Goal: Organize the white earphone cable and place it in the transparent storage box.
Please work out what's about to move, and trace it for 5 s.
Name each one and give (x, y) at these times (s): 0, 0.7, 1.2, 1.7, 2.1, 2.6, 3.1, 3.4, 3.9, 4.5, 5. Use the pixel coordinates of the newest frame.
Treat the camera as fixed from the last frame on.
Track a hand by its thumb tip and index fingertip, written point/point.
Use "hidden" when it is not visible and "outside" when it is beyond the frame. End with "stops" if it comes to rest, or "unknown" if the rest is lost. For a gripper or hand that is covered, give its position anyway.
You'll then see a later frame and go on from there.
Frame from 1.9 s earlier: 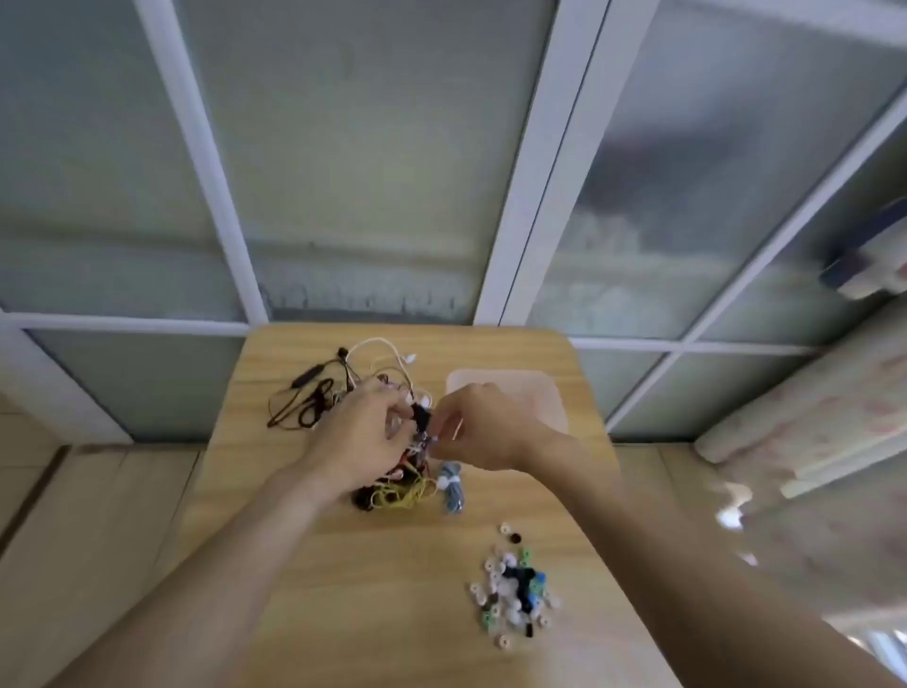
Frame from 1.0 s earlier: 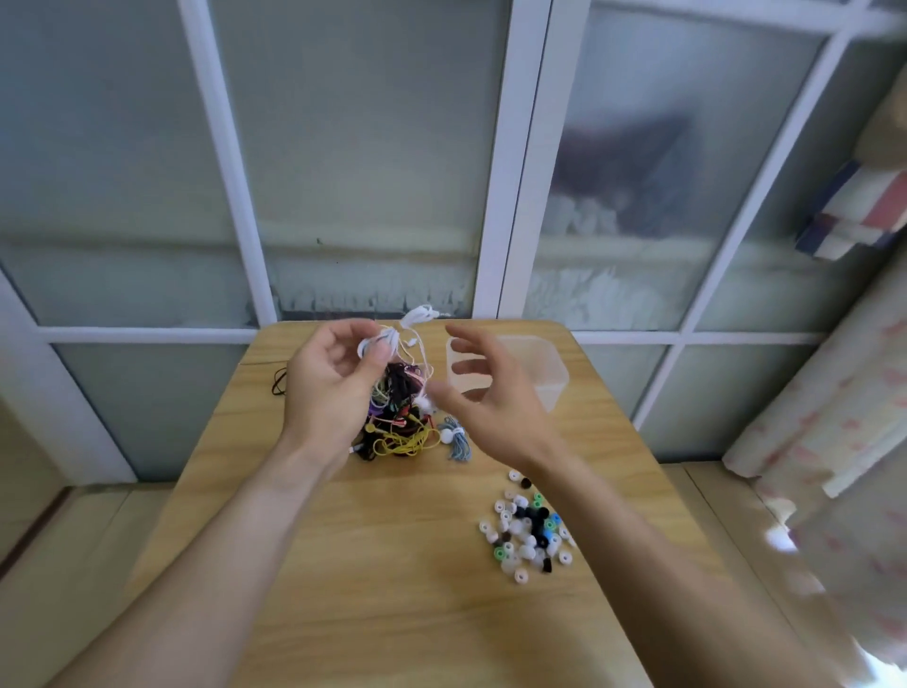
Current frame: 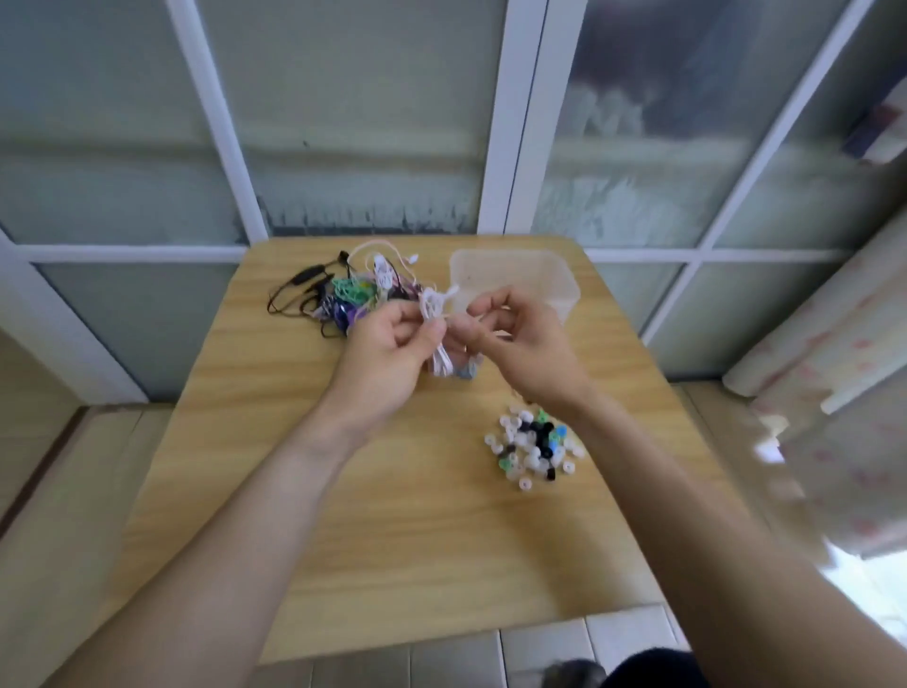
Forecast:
white earphones: (437, 329) (443, 524) (459, 480) (456, 477) (461, 468) (474, 448) (480, 456) (479, 473) (469, 526) (473, 508) (441, 511)
white silicone ear tip: hidden hidden hidden hidden (535, 444) (534, 442) (542, 445) (546, 456) (548, 472) (546, 467) (498, 438)
left hand: (436, 323)/(440, 318) (489, 471)/(488, 469) (493, 427)/(498, 430) (497, 446)/(488, 441) (509, 450)/(499, 449) (515, 446)/(516, 434) (527, 449)/(530, 435) (530, 452)/(529, 443) (535, 482)/(537, 478) (541, 483)/(534, 481) (501, 452)/(503, 452)
right hand: (455, 324)/(472, 317) (483, 480)/(484, 458) (501, 446)/(506, 420) (517, 495)/(526, 485) (542, 441)/(535, 444) (542, 454)/(538, 425) (554, 455)/(537, 432) (562, 470)/(541, 444) (552, 469)/(536, 453) (552, 481)/(541, 460) (508, 448)/(502, 415)

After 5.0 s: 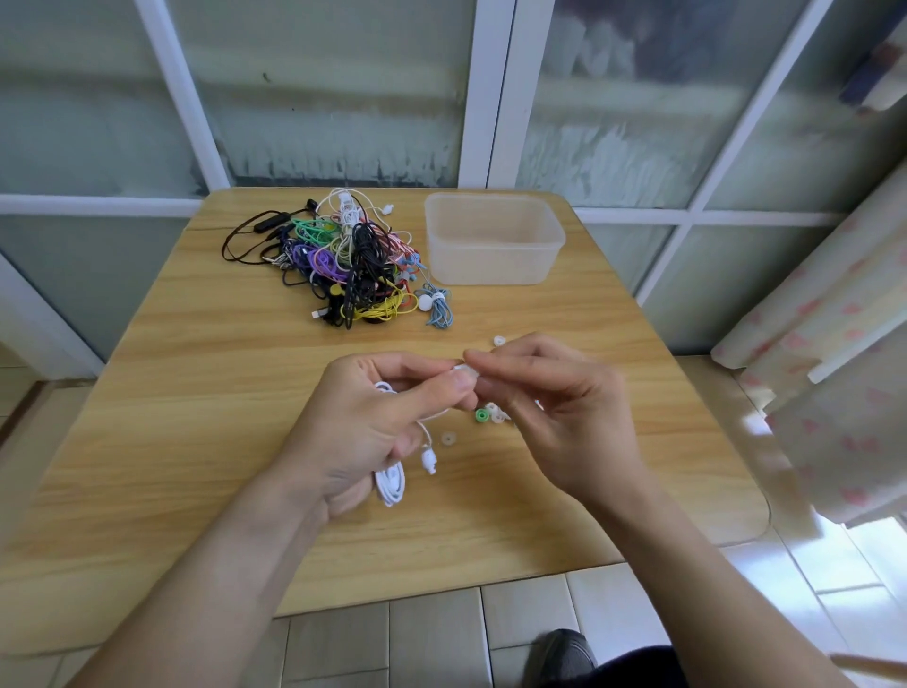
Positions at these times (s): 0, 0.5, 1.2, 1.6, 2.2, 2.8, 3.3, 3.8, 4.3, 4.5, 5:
white earphones: (400, 447) (363, 429) (360, 454) (357, 459) (386, 447) (405, 427) (416, 406) (426, 365) (416, 398) (416, 405) (419, 437)
white silicone ear tip: (469, 372) (403, 351) (382, 393) (395, 396) (417, 372) (408, 349) (421, 328) (434, 336) (440, 347) (447, 349) (436, 355)
white silicone ear tip: hidden hidden hidden hidden hidden hidden (467, 343) (473, 353) (473, 364) (474, 366) (467, 370)
left hand: (470, 380)/(473, 381) (403, 355)/(410, 361) (396, 392)/(385, 401) (397, 419)/(391, 401) (426, 389)/(428, 373) (426, 363)/(416, 339) (441, 338)/(425, 317) (445, 348)/(438, 322) (452, 359)/(445, 334) (463, 364)/(458, 338) (451, 374)/(454, 354)
right hand: (481, 383)/(473, 345) (469, 418)/(453, 400) (516, 400)/(508, 387) (503, 384)/(495, 385) (494, 366)/(488, 375) (493, 357)/(482, 352) (471, 343)/(452, 350) (479, 360)/(468, 348) (488, 364)/(472, 363) (486, 363)/(470, 366) (481, 368)/(471, 369)

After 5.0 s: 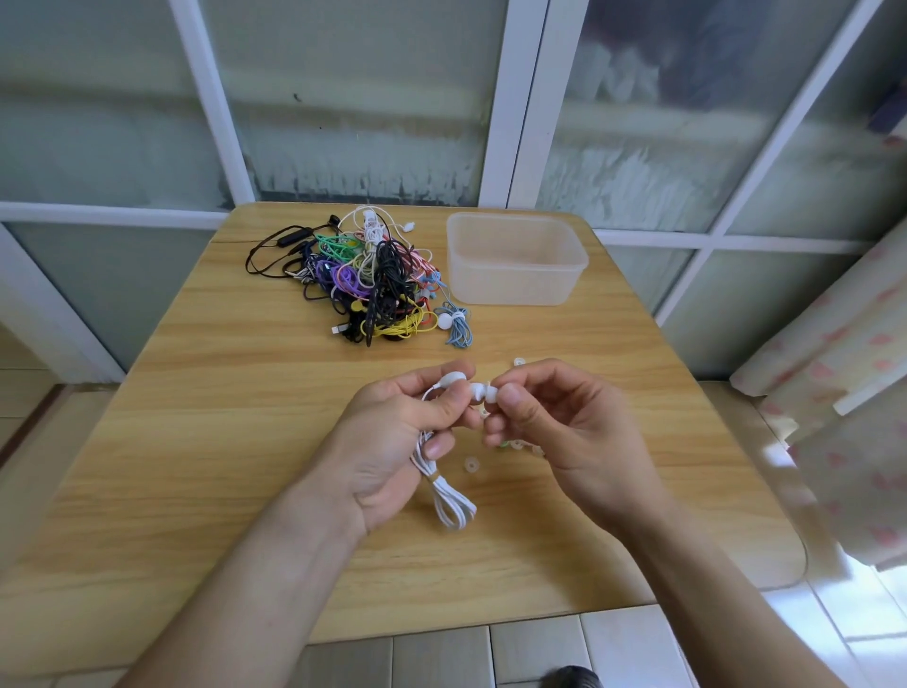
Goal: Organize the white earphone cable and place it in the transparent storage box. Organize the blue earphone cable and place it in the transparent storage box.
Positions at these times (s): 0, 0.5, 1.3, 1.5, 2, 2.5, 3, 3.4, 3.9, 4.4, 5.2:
white earphones: (439, 461) (442, 465) (441, 443) (437, 444) (432, 405) (438, 421) (447, 404) (456, 406) (516, 251) (494, 251) (469, 251)
blue earphones: (455, 325) (455, 325) (455, 325) (455, 325) (455, 325) (455, 325) (455, 325) (455, 325) (455, 325) (455, 325) (450, 299)
white silicone ear tip: (459, 377) (457, 381) (455, 380) (446, 379) (450, 374) (455, 379) (461, 366) (459, 317) hidden hidden hidden
white silicone ear tip: (492, 394) (484, 397) (476, 395) (473, 396) (474, 388) (483, 398) (487, 383) hidden hidden hidden hidden
left hand: (474, 398)/(477, 376) (470, 399)/(476, 380) (465, 395)/(474, 373) (460, 393)/(463, 372) (466, 386)/(465, 365) (465, 393)/(469, 373) (470, 379)/(476, 351) (443, 326)/(451, 308) (449, 321)/(459, 313) (463, 353)/(464, 360) (432, 356)/(433, 365)
right hand: (506, 393)/(495, 393) (495, 398)/(485, 396) (484, 399)/(475, 393) (478, 404)/(475, 389) (477, 401)/(470, 387) (494, 408)/(488, 397) (497, 404)/(484, 381) (431, 427)/(445, 385) (505, 224)/(501, 231) (453, 232)/(474, 242) (458, 305)/(474, 295)

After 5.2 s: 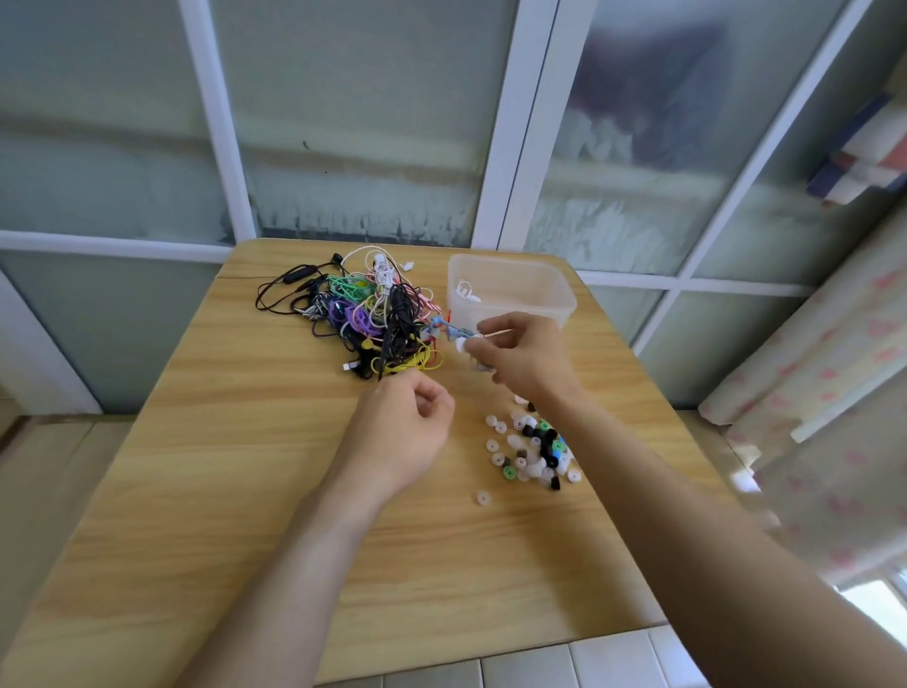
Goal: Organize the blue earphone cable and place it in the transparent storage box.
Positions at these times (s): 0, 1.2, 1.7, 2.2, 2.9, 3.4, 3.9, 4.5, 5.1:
blue earphones: (462, 340) (467, 477) (473, 481) (482, 480) (471, 477) (472, 472) (480, 475) (478, 482) (467, 479)
blue silicone ear tip: hidden (569, 441) (550, 433) (523, 423) (518, 429) (522, 429) (528, 443) (525, 450) (517, 449)
left hand: (448, 394)/(448, 402) (502, 433)/(489, 449) (496, 435)/(506, 453) (489, 415)/(510, 428) (494, 423)/(498, 418) (506, 425)/(501, 422) (513, 432)/(514, 425) (516, 441)/(518, 435) (506, 445)/(505, 438)
right hand: (466, 344)/(480, 335) (577, 430)/(570, 430) (586, 407)/(580, 416) (512, 434)/(516, 411) (519, 430)/(526, 418) (531, 438)/(516, 419) (533, 451)/(518, 437) (528, 459)/(514, 443) (518, 457)/(493, 449)

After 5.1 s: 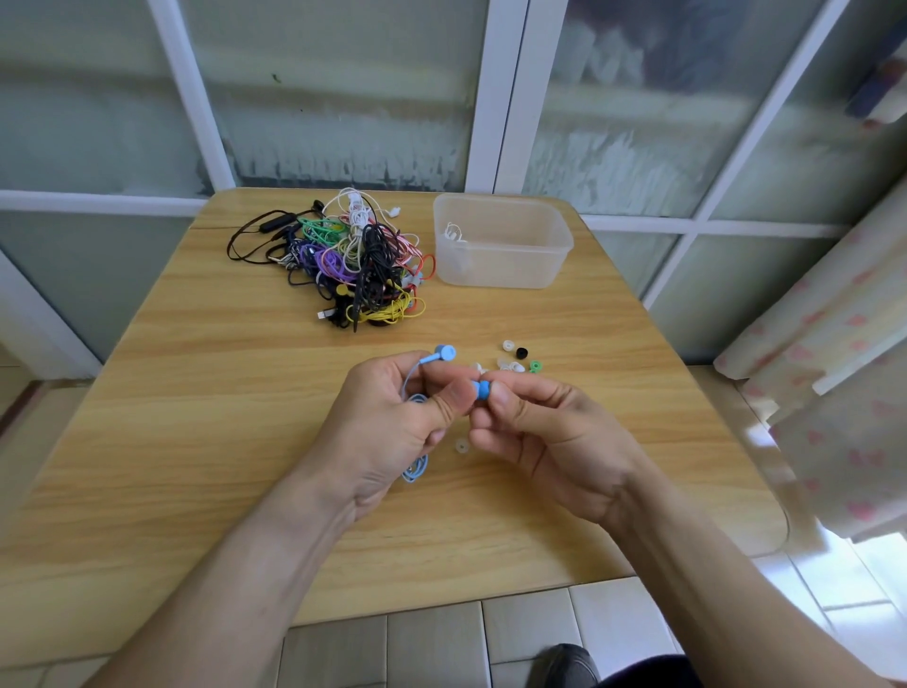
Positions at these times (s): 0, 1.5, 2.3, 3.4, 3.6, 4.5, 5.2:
blue earphones: (419, 418) (417, 383) (429, 395) (434, 415) (438, 425) (440, 437) (428, 416)
blue silicone ear tip: (483, 389) (475, 374) (492, 370) (501, 388) (503, 395) (498, 411) (481, 381)
left hand: (476, 387)/(478, 381) (469, 369)/(474, 364) (482, 363)/(483, 359) (489, 382)/(493, 376) (493, 397)/(498, 391) (496, 410)/(506, 408) (469, 374)/(474, 378)
right hand: (488, 400)/(462, 392) (481, 382)/(474, 370) (495, 386)/(488, 360) (499, 407)/(499, 382) (500, 414)/(500, 394) (508, 425)/(506, 417) (485, 389)/(486, 374)

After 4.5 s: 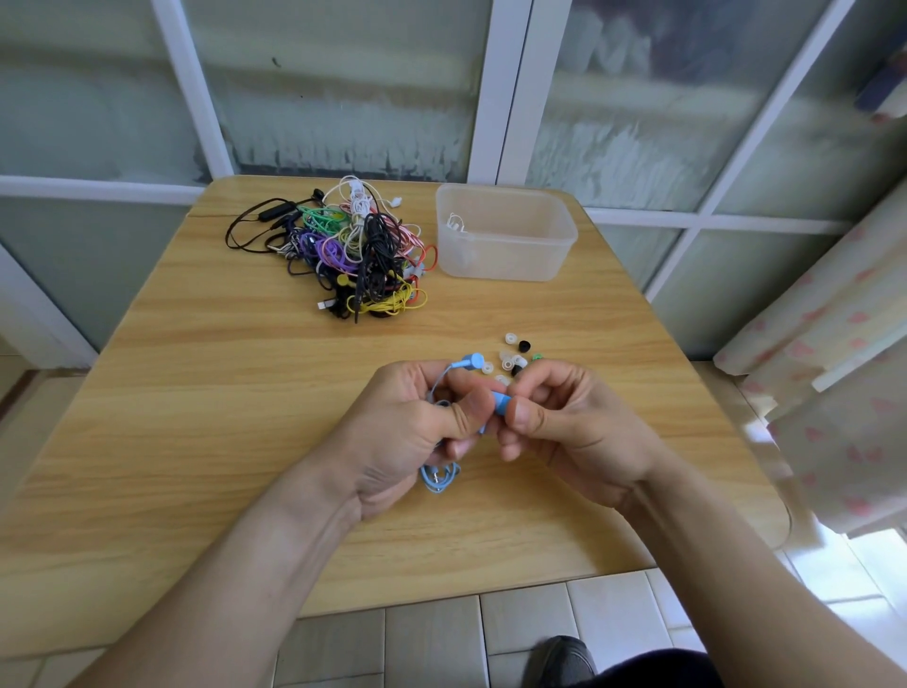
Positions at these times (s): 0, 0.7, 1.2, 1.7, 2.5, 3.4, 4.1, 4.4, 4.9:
blue earphones: (444, 430) (431, 409) (433, 418) (435, 435) (428, 373) (443, 426) (428, 425) (427, 388) (424, 389)
blue silicone ear tip: (503, 404) (485, 373) (487, 382) (485, 392) (488, 362) (491, 374) (481, 404) (481, 394) (478, 387)
left hand: (501, 403)/(511, 402) (473, 367)/(478, 370) (476, 379)/(480, 385) (480, 389)/(482, 400) (483, 360)/(482, 357) (482, 375)/(492, 375) (471, 392)/(479, 396) (470, 382)/(472, 388) (472, 388)/(468, 391)
right hand: (514, 418)/(511, 410) (489, 382)/(490, 366) (491, 395)/(493, 385) (490, 404)/(488, 383) (495, 381)/(481, 368) (507, 383)/(490, 373) (487, 404)/(489, 396) (490, 399)/(480, 392) (488, 404)/(469, 397)

